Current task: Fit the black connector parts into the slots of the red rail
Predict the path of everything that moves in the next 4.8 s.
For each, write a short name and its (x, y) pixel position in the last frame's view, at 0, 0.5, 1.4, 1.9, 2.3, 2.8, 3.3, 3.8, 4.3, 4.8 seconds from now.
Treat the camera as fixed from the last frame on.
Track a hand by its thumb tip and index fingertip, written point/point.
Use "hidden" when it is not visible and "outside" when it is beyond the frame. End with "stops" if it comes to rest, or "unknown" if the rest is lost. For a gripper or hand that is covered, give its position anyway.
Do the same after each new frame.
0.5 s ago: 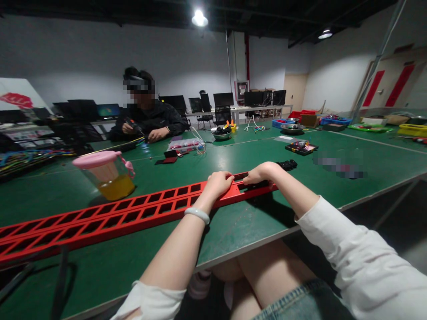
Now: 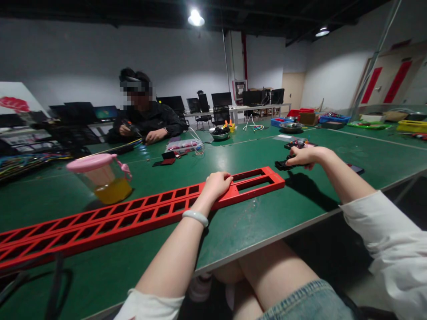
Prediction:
bunch of black connector parts: (298, 163) (299, 168) (299, 176) (297, 174) stops
right hand: (286, 166)/(289, 159) (287, 177)/(295, 169) (283, 176)/(297, 172) (301, 165)/(296, 166) (296, 166)/(291, 169) (301, 163)/(297, 169) (295, 166)/(291, 168) (294, 167)/(291, 168) (289, 159)/(285, 156) (284, 156)/(281, 157)

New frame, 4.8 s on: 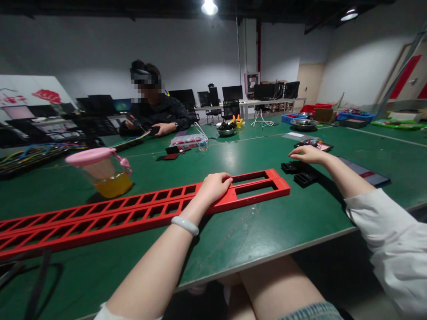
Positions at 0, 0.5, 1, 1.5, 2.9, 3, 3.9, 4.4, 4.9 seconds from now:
small black connector block: hidden hidden hidden hidden (286, 166) (286, 166) (274, 151) (240, 170) (240, 175)
right hand: (292, 158)/(290, 158) (306, 162)/(291, 159) (307, 163)/(291, 162) (302, 168)/(290, 161) (291, 172)/(282, 164) (291, 172)/(282, 164) (273, 157)/(272, 145) (240, 176)/(234, 165) (239, 184)/(233, 172)

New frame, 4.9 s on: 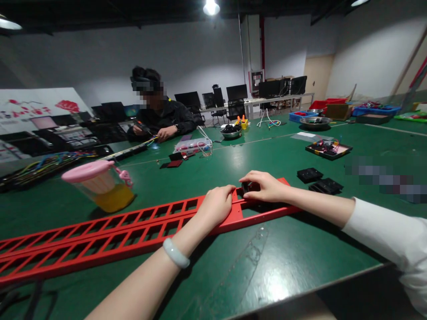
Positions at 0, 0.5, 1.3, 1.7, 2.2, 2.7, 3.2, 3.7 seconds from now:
right hand: (246, 198)/(238, 183) (247, 197)/(240, 185) (247, 197)/(241, 187) (247, 198)/(241, 188) (248, 197)/(240, 187) (246, 197)/(239, 189) (245, 197)/(240, 189) (245, 198)/(242, 196)

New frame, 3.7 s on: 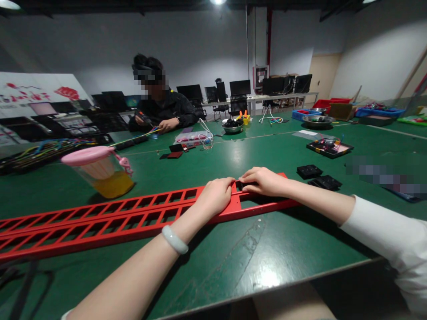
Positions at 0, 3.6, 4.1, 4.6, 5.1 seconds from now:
right hand: (244, 190)/(241, 188) (247, 196)/(237, 181) (251, 200)/(240, 189) (247, 193)/(240, 188) (252, 186)/(247, 180)

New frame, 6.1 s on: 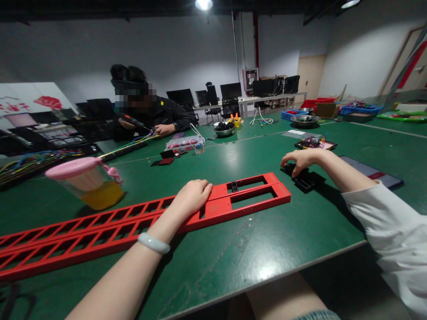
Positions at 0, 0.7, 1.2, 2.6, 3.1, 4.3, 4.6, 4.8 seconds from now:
small black connector block: (287, 170) (267, 152) (245, 176) (240, 183) stops
right hand: (295, 177)/(282, 167) (268, 160)/(259, 150) (245, 181)/(237, 169) (241, 189)/(232, 182) stops

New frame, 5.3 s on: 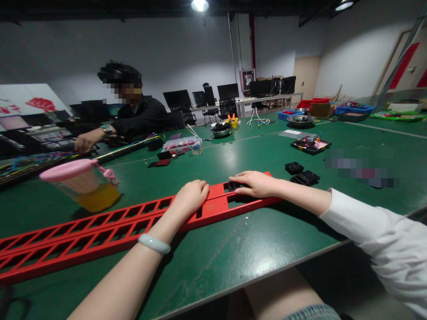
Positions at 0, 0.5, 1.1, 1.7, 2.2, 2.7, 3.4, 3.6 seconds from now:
right hand: (237, 195)/(228, 180) (243, 183)/(233, 166) (297, 174)/(287, 163) (293, 173)/(287, 166) (291, 172)/(285, 166) (290, 170)/(283, 166) stops

